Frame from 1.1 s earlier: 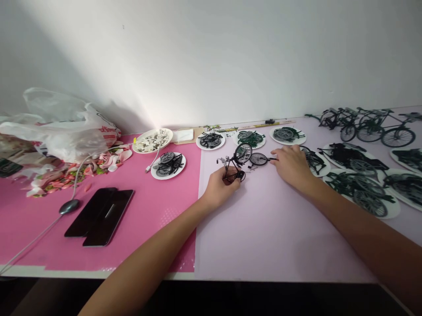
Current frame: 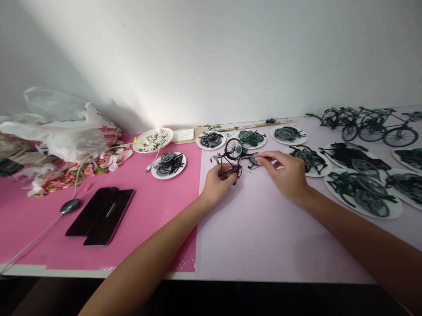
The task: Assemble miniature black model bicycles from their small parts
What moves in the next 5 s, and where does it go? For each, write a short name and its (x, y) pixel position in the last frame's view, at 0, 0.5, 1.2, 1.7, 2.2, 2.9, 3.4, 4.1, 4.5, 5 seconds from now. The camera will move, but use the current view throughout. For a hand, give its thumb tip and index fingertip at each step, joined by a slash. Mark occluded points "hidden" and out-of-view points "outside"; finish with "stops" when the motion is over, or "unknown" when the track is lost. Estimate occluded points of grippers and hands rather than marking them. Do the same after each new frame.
small thin screwdriver: (261, 157) (252, 172) (252, 176) (251, 176) (249, 174) stops
right hand: (259, 160)/(257, 158) (247, 174)/(245, 174) (246, 177)/(242, 178) (247, 178)/(241, 179) (246, 176)/(242, 174) (248, 174)/(250, 174) (248, 173)/(254, 178) (248, 176)/(250, 177) (247, 174)/(253, 179) (248, 176)/(248, 173)

